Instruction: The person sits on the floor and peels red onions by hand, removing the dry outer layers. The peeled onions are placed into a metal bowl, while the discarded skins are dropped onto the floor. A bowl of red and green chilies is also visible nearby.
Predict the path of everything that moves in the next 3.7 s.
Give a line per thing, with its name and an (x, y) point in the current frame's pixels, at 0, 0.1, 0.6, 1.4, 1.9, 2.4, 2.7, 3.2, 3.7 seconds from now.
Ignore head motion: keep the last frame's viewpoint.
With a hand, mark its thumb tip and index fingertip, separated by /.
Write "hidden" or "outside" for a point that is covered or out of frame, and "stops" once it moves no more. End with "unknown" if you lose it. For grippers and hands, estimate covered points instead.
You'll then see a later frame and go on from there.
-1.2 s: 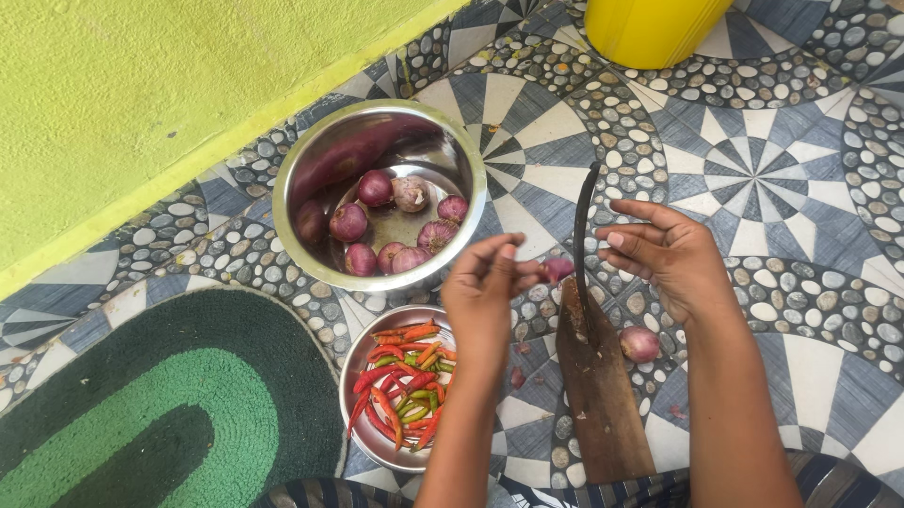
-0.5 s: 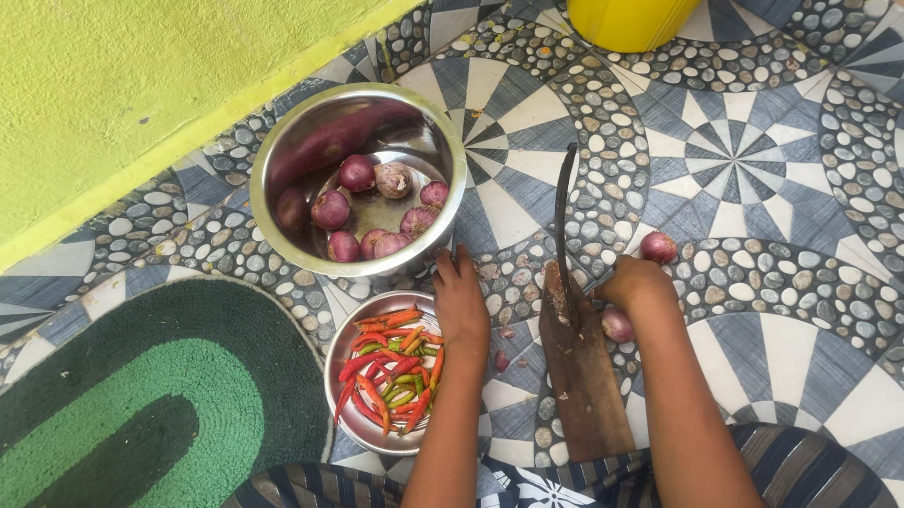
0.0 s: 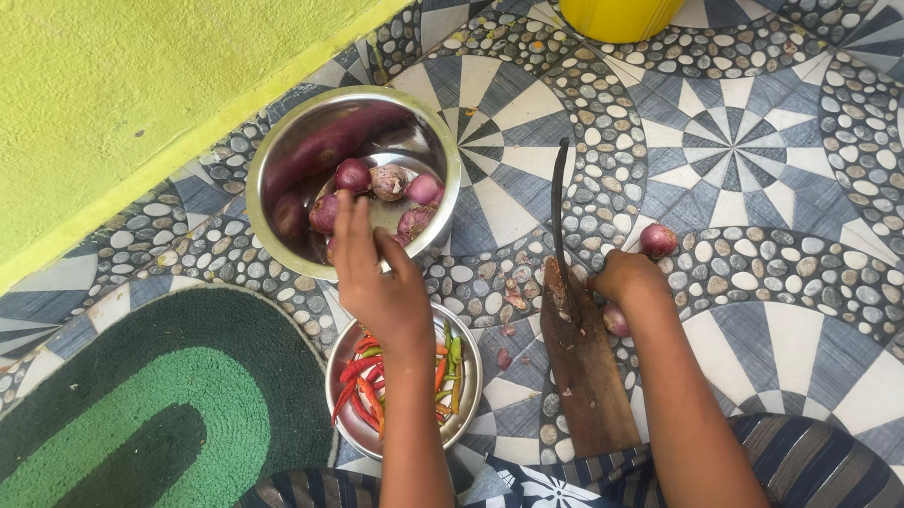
small red onion: (424, 188) (404, 173) (404, 173) (404, 173) (404, 173) (404, 173) (404, 173) hidden hidden
pale pink-red onion: (617, 319) (616, 322) (621, 314) (343, 208) (378, 161) stops
red onion: (658, 241) (658, 241) (658, 241) (652, 231) (623, 215) (413, 217) (366, 188) stops
steel dish of chilies: (404, 381) (404, 381) (404, 381) (404, 381) (404, 381) (404, 381) (405, 390) (494, 349) (714, 264)
left hand: (384, 227)/(368, 196) (371, 237)/(341, 202) (525, 259)/(519, 236) (416, 228)/(344, 224) (484, 243)/(472, 230) (370, 263)/(347, 218) (340, 287)/(253, 260) (333, 309)/(296, 268) (549, 281)/(532, 248)
right hand: (592, 286)/(611, 275) (592, 288)/(611, 278) (600, 297)/(619, 287) (641, 231)/(659, 208) (595, 217)/(606, 212) (556, 233)/(565, 221) (477, 342)/(505, 340) (568, 323)/(563, 315) (766, 273)/(762, 272)

